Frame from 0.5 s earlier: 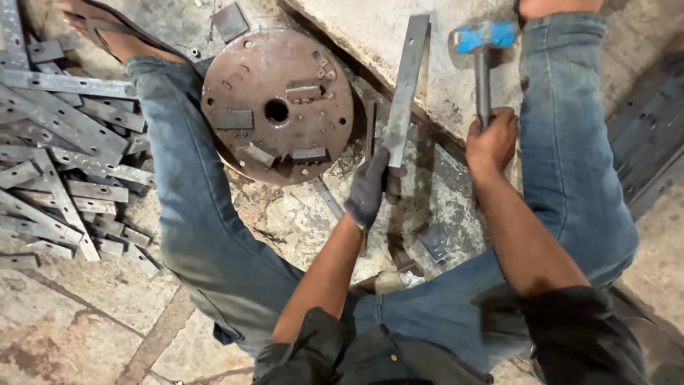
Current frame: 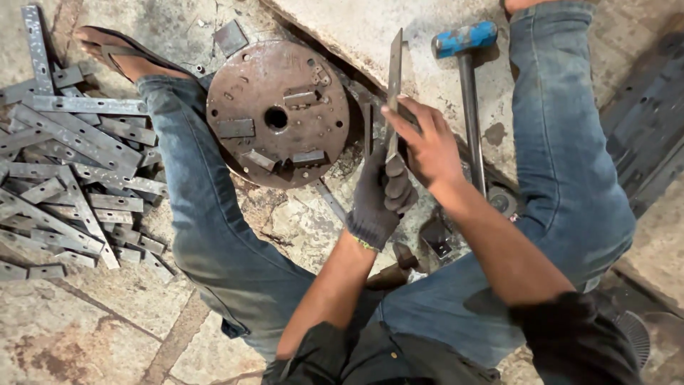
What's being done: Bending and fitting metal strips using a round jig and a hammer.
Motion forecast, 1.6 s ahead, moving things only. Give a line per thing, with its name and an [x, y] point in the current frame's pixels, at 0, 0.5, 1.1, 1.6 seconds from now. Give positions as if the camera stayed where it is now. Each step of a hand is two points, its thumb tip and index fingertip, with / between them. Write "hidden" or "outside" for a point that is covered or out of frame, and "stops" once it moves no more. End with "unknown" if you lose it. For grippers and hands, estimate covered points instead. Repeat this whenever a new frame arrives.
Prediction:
flat metal strip with holes: [393, 94] [437, 128] [400, 85] [404, 63]
left hand: [377, 148]/[391, 173] [397, 176]/[392, 169] [392, 120]/[421, 143] [393, 89]/[426, 94]
right hand: [413, 138]/[391, 110] [440, 108]/[457, 111] [474, 98]/[481, 94] [456, 128]/[478, 118]

